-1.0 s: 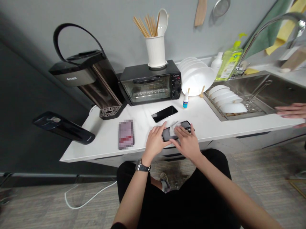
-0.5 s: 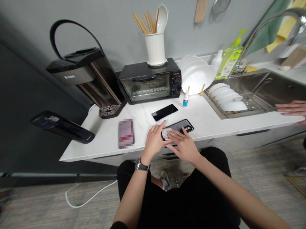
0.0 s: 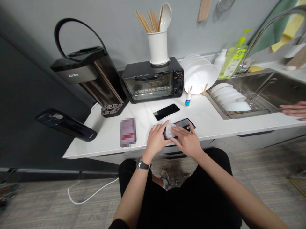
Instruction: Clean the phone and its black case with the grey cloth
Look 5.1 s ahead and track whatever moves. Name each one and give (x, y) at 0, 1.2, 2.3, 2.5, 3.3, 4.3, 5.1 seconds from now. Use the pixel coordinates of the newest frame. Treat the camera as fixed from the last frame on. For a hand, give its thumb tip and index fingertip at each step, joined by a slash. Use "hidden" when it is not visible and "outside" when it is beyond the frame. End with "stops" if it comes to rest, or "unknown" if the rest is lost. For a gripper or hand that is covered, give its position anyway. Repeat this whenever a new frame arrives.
black phone case: (179, 128) (175, 124) (179, 122) (176, 124) (177, 121) (176, 121) (171, 125)
grey cloth: (170, 130) (188, 115) (162, 126) (182, 118) (164, 127) (168, 121) (176, 120)
left hand: (173, 139)/(169, 121) (164, 128)/(164, 124) (165, 130)/(166, 130) (167, 129)/(167, 129) (165, 129)/(166, 128) (166, 128)/(166, 128) (171, 124)/(170, 124)
right hand: (171, 139)/(171, 130) (193, 118)/(189, 115) (173, 134)/(168, 121) (181, 130)/(177, 116) (176, 133)/(171, 117) (178, 129)/(170, 116) (181, 123)/(174, 121)

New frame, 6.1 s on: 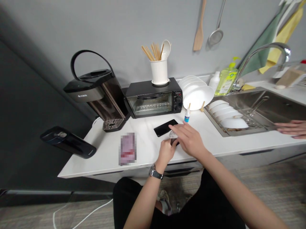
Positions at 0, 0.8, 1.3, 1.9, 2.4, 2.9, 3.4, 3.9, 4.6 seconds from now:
grey cloth: (173, 134) (172, 142) (173, 137) (172, 133) (172, 135) (175, 137) (187, 135) (172, 142) (183, 138)
right hand: (176, 137)/(166, 130) (179, 139)/(171, 132) (177, 137)/(174, 132) (180, 137)/(173, 129) (180, 135)/(172, 128) (181, 136)/(172, 129) (193, 133)/(190, 135) (175, 146)/(172, 138) (178, 143)/(178, 134)

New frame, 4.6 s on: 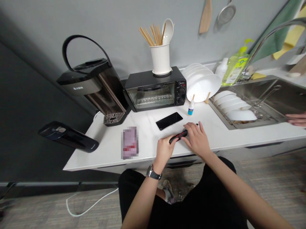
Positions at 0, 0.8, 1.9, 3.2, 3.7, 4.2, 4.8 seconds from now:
grey cloth: (186, 130) (181, 136) (177, 132) hidden (171, 134) (192, 129) (184, 132)
left hand: (177, 138)/(179, 138) (176, 138)/(180, 138) (172, 142)/(175, 144) (178, 138)/(180, 136) (171, 141)/(174, 145) (177, 137)/(177, 135) (177, 138)/(178, 138)
right hand: (182, 136)/(182, 127) (185, 136)/(180, 130) (168, 142)/(163, 137) (196, 131)/(188, 129) (175, 144)/(164, 140) (205, 127)/(195, 122) (183, 132)/(180, 130)

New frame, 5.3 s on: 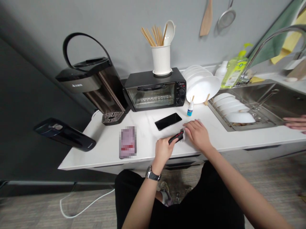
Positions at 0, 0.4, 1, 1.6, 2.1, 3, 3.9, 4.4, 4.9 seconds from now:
black phone case: (179, 135) (180, 135) (182, 134) (179, 136) (177, 136) (173, 134) hidden hidden hidden
grey cloth: (185, 134) (174, 131) (191, 127) (182, 133) (174, 138) (183, 130) (192, 121) (181, 134) (176, 140)
right hand: (183, 130)/(180, 128) (168, 144)/(163, 135) (177, 135)/(171, 128) (179, 130)/(175, 123) (178, 141)/(175, 130) (190, 124)/(191, 135) (183, 131)/(175, 132) (178, 138)/(172, 135) (173, 138)/(172, 138)

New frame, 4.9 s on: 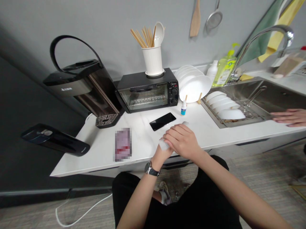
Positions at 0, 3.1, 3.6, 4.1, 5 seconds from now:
grey cloth: (168, 140) (177, 130) (181, 134) (177, 142) (202, 127)
right hand: (165, 138)/(165, 138) (166, 132)/(166, 136) (166, 133)/(167, 140) (179, 141)/(171, 139) (199, 131)/(197, 124)

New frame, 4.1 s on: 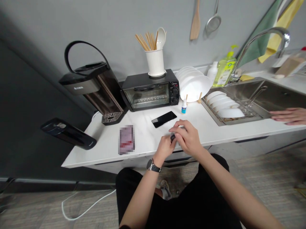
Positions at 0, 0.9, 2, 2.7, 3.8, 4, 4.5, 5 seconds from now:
grey cloth: (176, 134) (201, 123) (182, 132) (185, 134) (186, 132) (184, 134) (179, 138) (175, 139)
left hand: (176, 137)/(178, 141) (168, 147)/(165, 128) stops
right hand: (177, 132)/(171, 132) (197, 127)/(196, 121) (182, 132)/(179, 132) (189, 141)/(182, 138) (192, 138)/(185, 132) (182, 135)/(178, 128) (179, 148)/(170, 142) (179, 133)/(174, 130)

